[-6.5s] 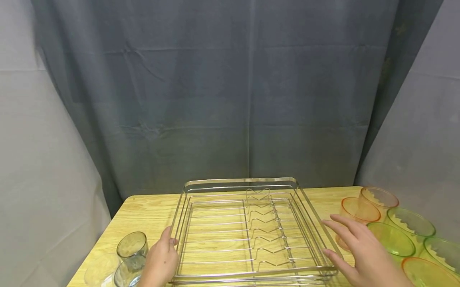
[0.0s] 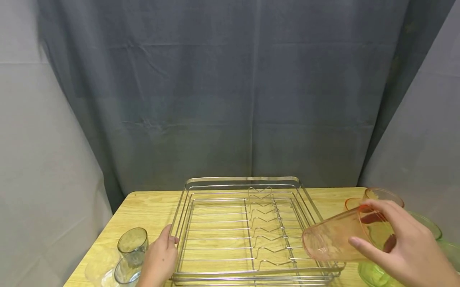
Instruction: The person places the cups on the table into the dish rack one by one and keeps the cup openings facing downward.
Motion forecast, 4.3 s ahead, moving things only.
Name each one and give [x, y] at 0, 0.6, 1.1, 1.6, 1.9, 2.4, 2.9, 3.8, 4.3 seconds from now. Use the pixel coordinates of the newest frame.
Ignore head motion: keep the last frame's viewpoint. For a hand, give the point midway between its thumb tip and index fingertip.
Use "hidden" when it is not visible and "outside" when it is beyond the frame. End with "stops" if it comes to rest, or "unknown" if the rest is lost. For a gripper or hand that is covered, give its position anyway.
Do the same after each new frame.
orange translucent plastic cup: [343, 237] [305, 225] [284, 223] [272, 225] [270, 225] [265, 224] [258, 230] [251, 232] [248, 236]
left hand: [180, 227] [180, 227] [180, 227] [181, 226] [180, 225] [195, 213] [233, 232] stops
right hand: [356, 218] [319, 207] [299, 203] [291, 203] [288, 203] [285, 200] [282, 205] [275, 209] [273, 213]

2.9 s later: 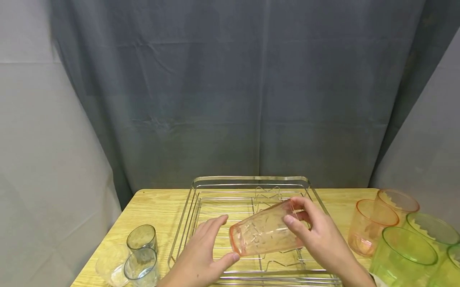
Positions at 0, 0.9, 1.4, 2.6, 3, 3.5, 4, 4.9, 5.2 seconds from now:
orange translucent plastic cup: [266, 230] [259, 232] [256, 236] [223, 214] [214, 203] [207, 194] [206, 187] [209, 191] hidden
left hand: [240, 232] [237, 230] [240, 230] [215, 209] [206, 198] [201, 185] [202, 175] [214, 175] unknown
right hand: [290, 205] [284, 210] [282, 213] [326, 217] [326, 219] stops

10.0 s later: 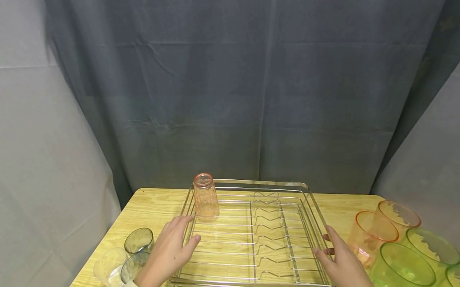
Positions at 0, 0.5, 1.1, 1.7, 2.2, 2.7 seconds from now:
left hand: [205, 223] [192, 225] stops
right hand: [322, 232] [322, 231] [333, 231] [366, 232] [397, 238] unknown

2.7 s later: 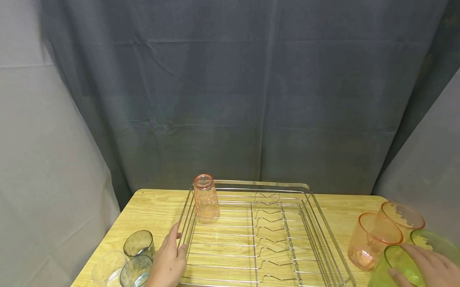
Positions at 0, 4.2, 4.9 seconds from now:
green translucent plastic cup: hidden [390, 268] [382, 252]

